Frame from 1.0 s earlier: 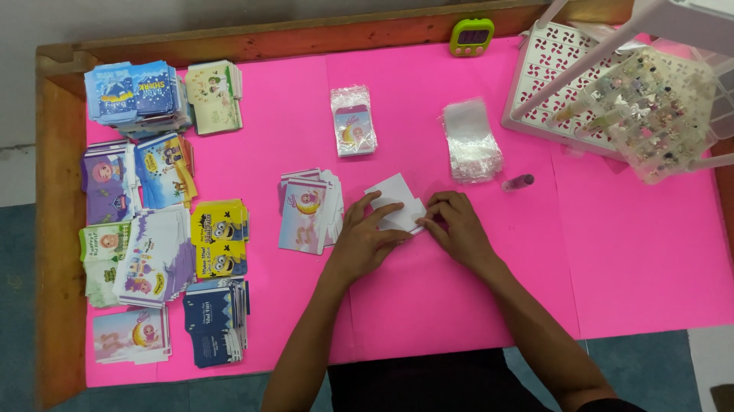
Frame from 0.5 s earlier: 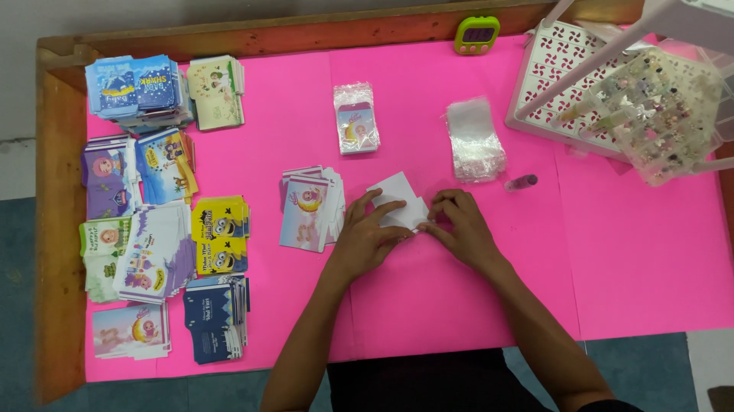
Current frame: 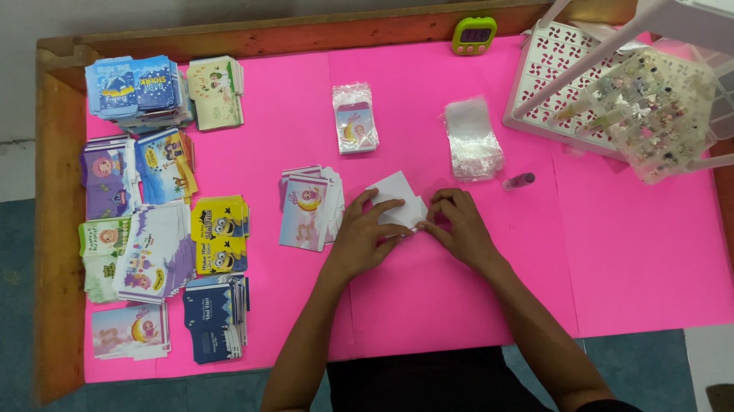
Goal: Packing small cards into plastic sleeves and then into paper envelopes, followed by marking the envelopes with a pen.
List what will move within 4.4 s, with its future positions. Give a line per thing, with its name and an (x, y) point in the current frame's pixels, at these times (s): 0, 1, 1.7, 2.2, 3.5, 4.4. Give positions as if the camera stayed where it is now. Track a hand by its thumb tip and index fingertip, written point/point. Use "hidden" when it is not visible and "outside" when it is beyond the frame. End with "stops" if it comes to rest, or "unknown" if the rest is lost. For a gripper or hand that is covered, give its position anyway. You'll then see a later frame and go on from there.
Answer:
left hand: (400, 238)/(407, 233) (394, 245)/(408, 233) (393, 246)/(406, 232) (392, 245)/(406, 231) (413, 245)/(409, 232) (408, 207)/(408, 188)
right hand: (420, 225)/(432, 219) (412, 241)/(424, 254) (412, 240)/(425, 254) (434, 226)/(444, 242) (420, 217)/(427, 190) (421, 208)/(425, 191)

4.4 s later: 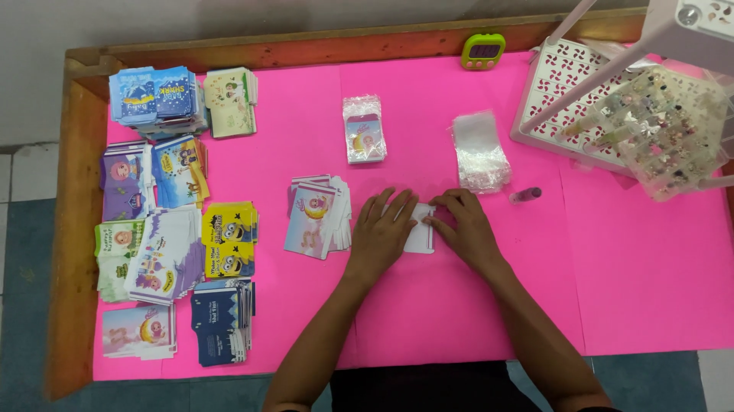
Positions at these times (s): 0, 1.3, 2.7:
left hand: (414, 218)/(415, 199) (408, 220)/(420, 210) (405, 226)/(410, 217)
right hand: (427, 219)/(432, 203) (445, 219)/(429, 209) (412, 208)/(422, 216)

